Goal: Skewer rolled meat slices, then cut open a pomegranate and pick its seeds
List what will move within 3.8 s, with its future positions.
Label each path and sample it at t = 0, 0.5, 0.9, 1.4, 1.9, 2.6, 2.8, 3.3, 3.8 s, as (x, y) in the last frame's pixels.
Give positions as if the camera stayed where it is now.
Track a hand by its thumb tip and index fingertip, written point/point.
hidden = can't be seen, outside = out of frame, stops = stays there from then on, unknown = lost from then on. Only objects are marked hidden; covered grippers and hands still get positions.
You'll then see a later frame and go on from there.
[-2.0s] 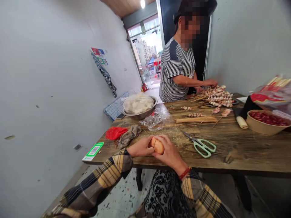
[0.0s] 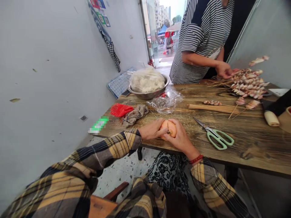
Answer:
pomegranate: (169, 129) (168, 128) (170, 128) (170, 129) (169, 124) (173, 125) (173, 127) (174, 128) (174, 124)
left hand: (169, 130)/(167, 127) (171, 140)/(168, 120) (175, 139)/(170, 120) (172, 137)/(169, 120) (165, 124)/(166, 117) (169, 118)/(171, 121) (172, 122)/(172, 122) (167, 118)/(172, 123) (162, 114)/(163, 118)
right hand: (164, 134)/(168, 121) (171, 130)/(170, 120) (177, 130)/(174, 120) (184, 122)/(180, 117) (173, 129)/(177, 119) (168, 133)/(174, 115) (171, 126)/(171, 116) (173, 125)/(173, 119) (180, 118)/(177, 116)

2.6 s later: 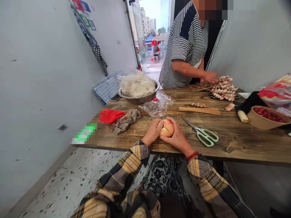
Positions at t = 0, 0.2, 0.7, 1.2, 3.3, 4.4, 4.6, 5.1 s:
pomegranate: (166, 128) (167, 130) (168, 131) (167, 127) (162, 127) (159, 127) stops
green-handled scissors: (202, 133) (202, 133) (202, 133) (202, 133) (202, 133) (203, 143) (195, 154) (182, 154)
left hand: (162, 122)/(164, 124) (166, 125)/(165, 126) (161, 122)/(166, 126) (156, 118)/(157, 122) (167, 132)/(157, 120) (159, 130)/(156, 123) (159, 131)/(156, 123) (162, 133)/(157, 123)
right hand: (162, 136)/(167, 119) (165, 130)/(164, 119) (167, 128)/(166, 122) (172, 121)/(170, 119) (174, 131)/(171, 124) (205, 150)/(202, 142) (195, 162)/(192, 145) (182, 162)/(178, 146)

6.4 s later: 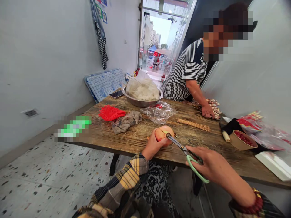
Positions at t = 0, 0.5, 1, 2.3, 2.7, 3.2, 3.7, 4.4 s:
green-handled scissors: (188, 154) (185, 154) (189, 156) (184, 147) (189, 148) (189, 140) (188, 139) (190, 137)
piece of pomegranate peel: hidden hidden hidden hidden (170, 127) (179, 121) (178, 129) (178, 129)
right hand: (190, 161)/(185, 149) (184, 160)/(181, 151) (187, 157)/(182, 158) (184, 151)/(183, 140) (187, 150)/(181, 147) (186, 141)/(186, 137) (191, 140)/(190, 134) (182, 172)/(178, 167)

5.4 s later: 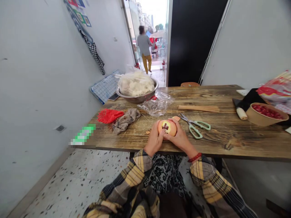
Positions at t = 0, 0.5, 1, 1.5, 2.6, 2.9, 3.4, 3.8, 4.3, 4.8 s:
pomegranate: (167, 128) (172, 123) (171, 113) (168, 109) (171, 112) (171, 112) (170, 112) (172, 113) stops
left hand: (164, 129)/(162, 121) (167, 118)/(169, 119) (167, 108)/(169, 108) (167, 104)/(166, 105) (168, 108)/(169, 107) (168, 108)/(169, 106) (167, 107)/(169, 108) (167, 107)/(171, 109) stops
right hand: (164, 135)/(169, 120) (169, 123)/(174, 117) (168, 112)/(173, 107) (165, 111)/(169, 103) (170, 115)/(171, 106) (170, 113)/(170, 106) (167, 114)/(170, 105) (169, 111)/(170, 106) stops

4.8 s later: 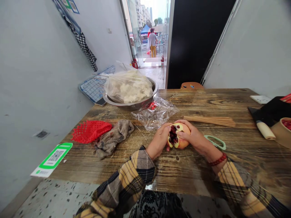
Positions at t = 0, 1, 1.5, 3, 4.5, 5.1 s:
grey cloth rag: (114, 138) (114, 138) (114, 138) (114, 138) (102, 133) outside
left hand: (172, 127)/(176, 127) (171, 126)/(176, 127) (169, 125)/(176, 126) (171, 129)/(174, 132) (95, 146)/(96, 136) outside
right hand: (176, 133)/(176, 124) (179, 131)/(179, 123) (182, 131)/(181, 123) (182, 138)/(181, 126) outside/(229, 202) outside/(180, 201)

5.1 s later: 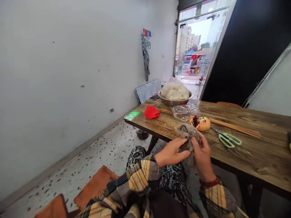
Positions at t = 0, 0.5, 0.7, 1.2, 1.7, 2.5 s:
grey cloth rag: (189, 138) (196, 139) (184, 131) (163, 118) (144, 106) (136, 95)
red foam fruit net: (151, 112) (154, 112) (155, 115) (151, 119) (142, 112) (136, 109)
left hand: (189, 152)/(195, 144) (151, 116)/(149, 106) (155, 118)/(158, 109) (147, 112)/(151, 109) (139, 102)/(140, 102) (132, 98)/(134, 100)
right hand: (194, 138)/(196, 130) (192, 142)/(195, 135) (180, 138)/(184, 129) (158, 121)/(161, 117) (140, 106)/(142, 103) (136, 94)/(140, 93)

